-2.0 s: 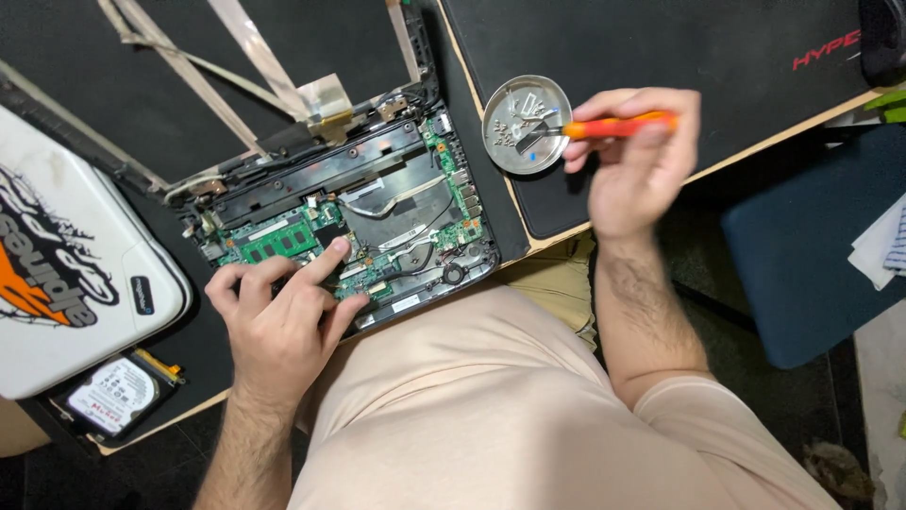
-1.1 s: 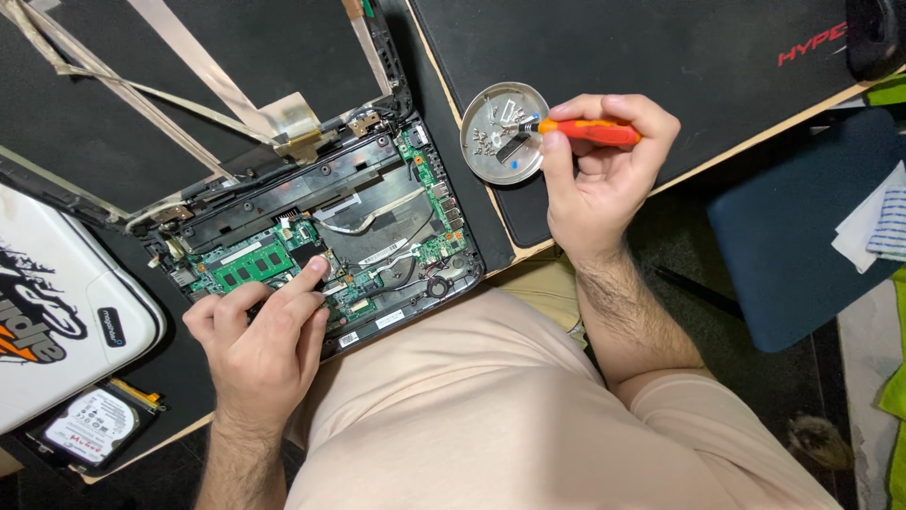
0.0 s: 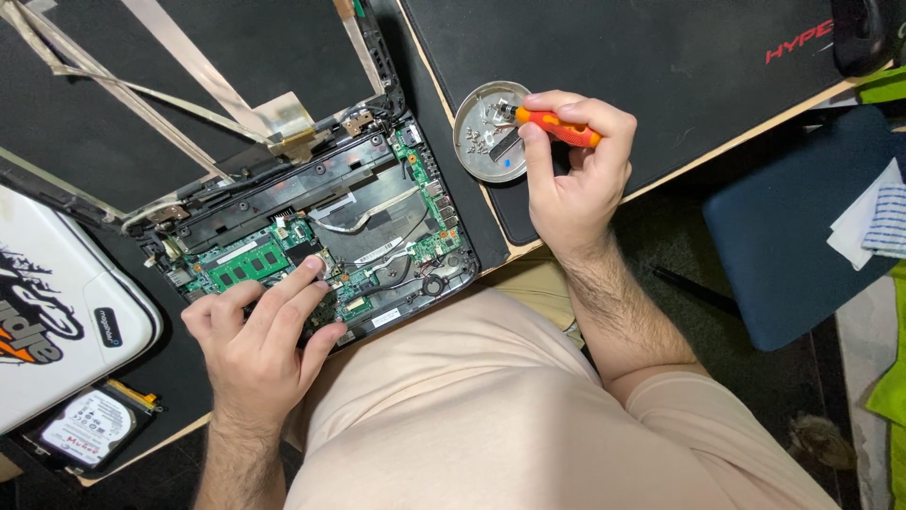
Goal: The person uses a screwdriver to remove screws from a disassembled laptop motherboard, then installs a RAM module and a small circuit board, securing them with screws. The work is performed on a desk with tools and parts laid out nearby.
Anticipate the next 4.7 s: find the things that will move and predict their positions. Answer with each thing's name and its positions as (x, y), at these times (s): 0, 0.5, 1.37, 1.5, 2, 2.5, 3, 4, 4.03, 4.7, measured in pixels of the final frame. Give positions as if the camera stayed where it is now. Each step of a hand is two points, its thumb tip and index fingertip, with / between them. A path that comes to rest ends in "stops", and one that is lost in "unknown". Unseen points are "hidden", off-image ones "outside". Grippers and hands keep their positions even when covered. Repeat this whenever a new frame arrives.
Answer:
red and orange screwdriver: (546, 125) (560, 131) (361, 217) (362, 217) (361, 211) (359, 190) (355, 186) hidden hidden (298, 240)
left hand: (343, 321)/(319, 284) (348, 316)/(314, 267) (347, 280)/(316, 255) (349, 283)/(317, 253) (347, 281)/(317, 253) (347, 282)/(318, 253) (349, 280)/(317, 253) (337, 272)/(308, 259) (336, 273)/(310, 260) (331, 277)/(314, 261)
right hand: (533, 121)/(563, 116) (540, 128)/(594, 121) (352, 218)/(367, 199) (352, 217)/(369, 200) (355, 209)/(370, 193) (340, 185)/(359, 178) (335, 184)/(355, 174) (313, 253)/(250, 255) (307, 251)/(241, 255) (303, 238)/(280, 253)

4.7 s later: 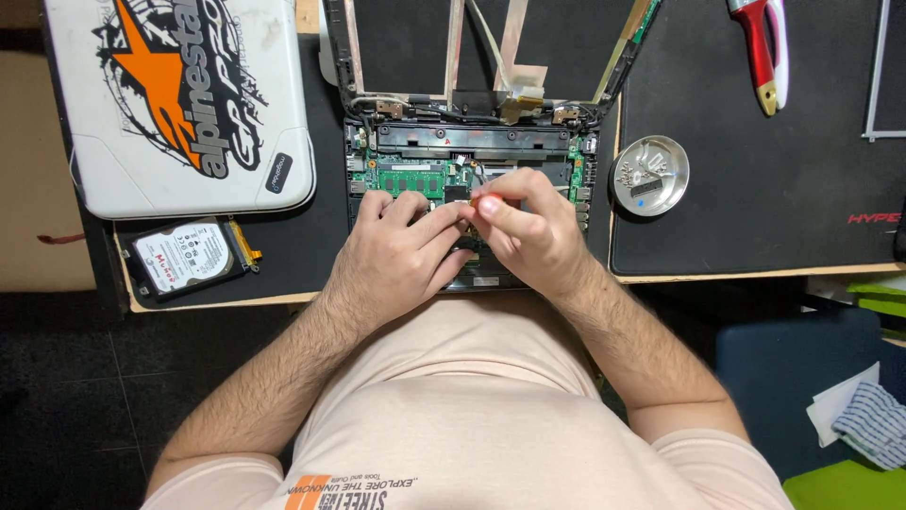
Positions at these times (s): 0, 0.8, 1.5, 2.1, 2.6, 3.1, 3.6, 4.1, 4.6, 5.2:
red and orange screwdriver: (481, 203) (492, 196) (481, 201) (486, 195) (483, 209) (519, 188) (494, 218) stops
left hand: (471, 246)/(457, 228) (469, 247)/(459, 224) (469, 244)/(460, 227) (469, 244)/(460, 223) (470, 245)/(460, 224) (465, 242)/(461, 229) (465, 246)/(451, 242) (478, 266)/(459, 224) stops
right hand: (472, 204)/(478, 204) (483, 197)/(500, 186) (475, 201)/(483, 192) (478, 200)/(485, 187) (476, 206)/(486, 207) (499, 195)/(529, 168) (491, 213)/(479, 205) (488, 211)/(484, 210) stops

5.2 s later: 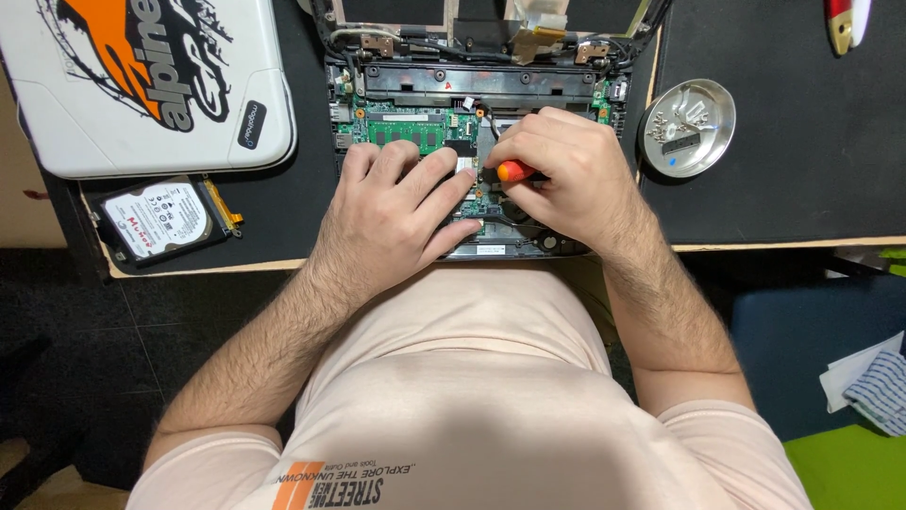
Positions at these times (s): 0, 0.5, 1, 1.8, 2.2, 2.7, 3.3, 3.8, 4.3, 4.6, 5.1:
red and orange screwdriver: (511, 171) (506, 169) (505, 168) (514, 129) (510, 135) (508, 141) (507, 143) (505, 148) (505, 145) (561, 117) (518, 112)
left hand: (484, 226)/(465, 175) (486, 228)/(470, 173) (492, 226)/(471, 166) (485, 225)/(459, 172) (463, 152)/(455, 125) (464, 118)/(447, 127) (460, 149)/(439, 149) (485, 207)/(455, 151) (487, 214)/(459, 138) (488, 210)/(460, 140) (489, 217)/(463, 146)
right hand: (495, 163)/(492, 167) (493, 158)/(491, 160) (490, 158)/(490, 160) (501, 123)/(494, 108) (501, 139)/(491, 125) (504, 145)/(502, 129) (504, 142)/(503, 132) (511, 139)/(503, 134) (504, 142)/(500, 136) (537, 114)/(522, 97) (485, 115)/(511, 96)

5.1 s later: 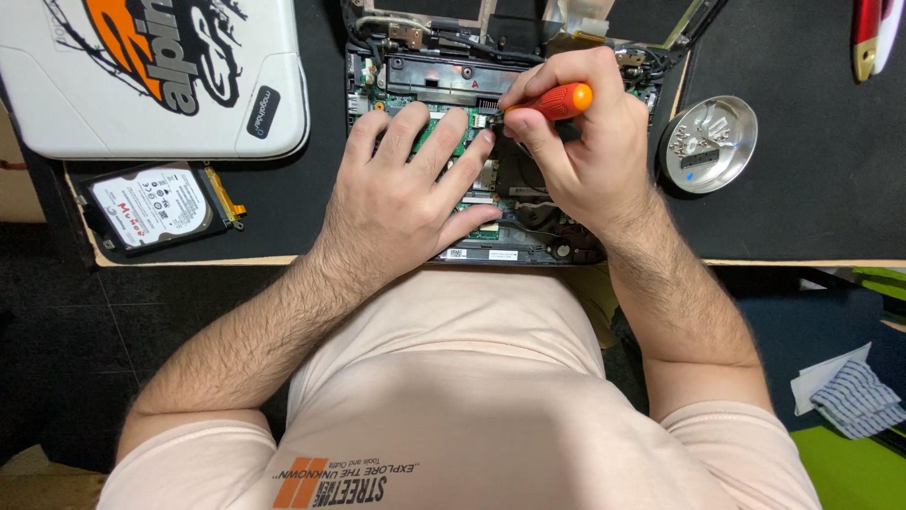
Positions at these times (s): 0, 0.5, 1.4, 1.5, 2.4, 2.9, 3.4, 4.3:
red and orange screwdriver: (548, 106) (543, 111) (568, 130) (584, 124) (469, 62) (467, 90) (466, 91) (473, 84)
left hand: (499, 213)/(481, 137) (501, 211)/(478, 135) (412, 200)/(399, 200) (400, 157)/(379, 161) (411, 93)/(372, 92) (405, 95)/(370, 58) (409, 96)/(371, 62) (424, 93)/(385, 52)
right hand: (513, 107)/(540, 88) (508, 120)/(534, 97) (536, 124)/(563, 117) (549, 115)/(577, 111) (439, 69)/(454, 42) (435, 98)/(453, 77) (444, 94)/(456, 77) (452, 92)/(463, 73)

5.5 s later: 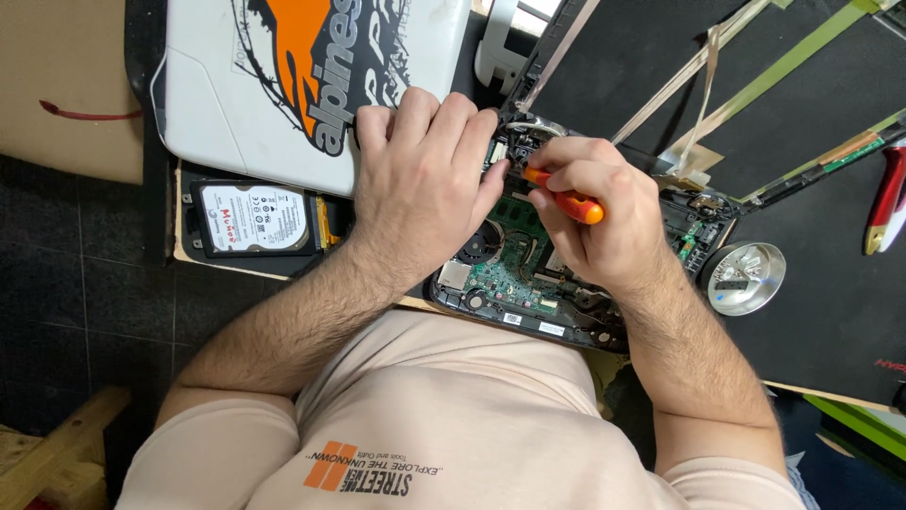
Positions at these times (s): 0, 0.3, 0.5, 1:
red and orange screwdriver: (561, 194) (563, 193) (563, 189) (561, 174)
left hand: (506, 159)/(486, 117) (500, 158)/(481, 125) (495, 160)/(478, 131) (489, 163)/(475, 139)
right hand: (538, 190)/(557, 183) (537, 190)/(559, 181) (539, 187)/(558, 177) (536, 172)/(557, 161)

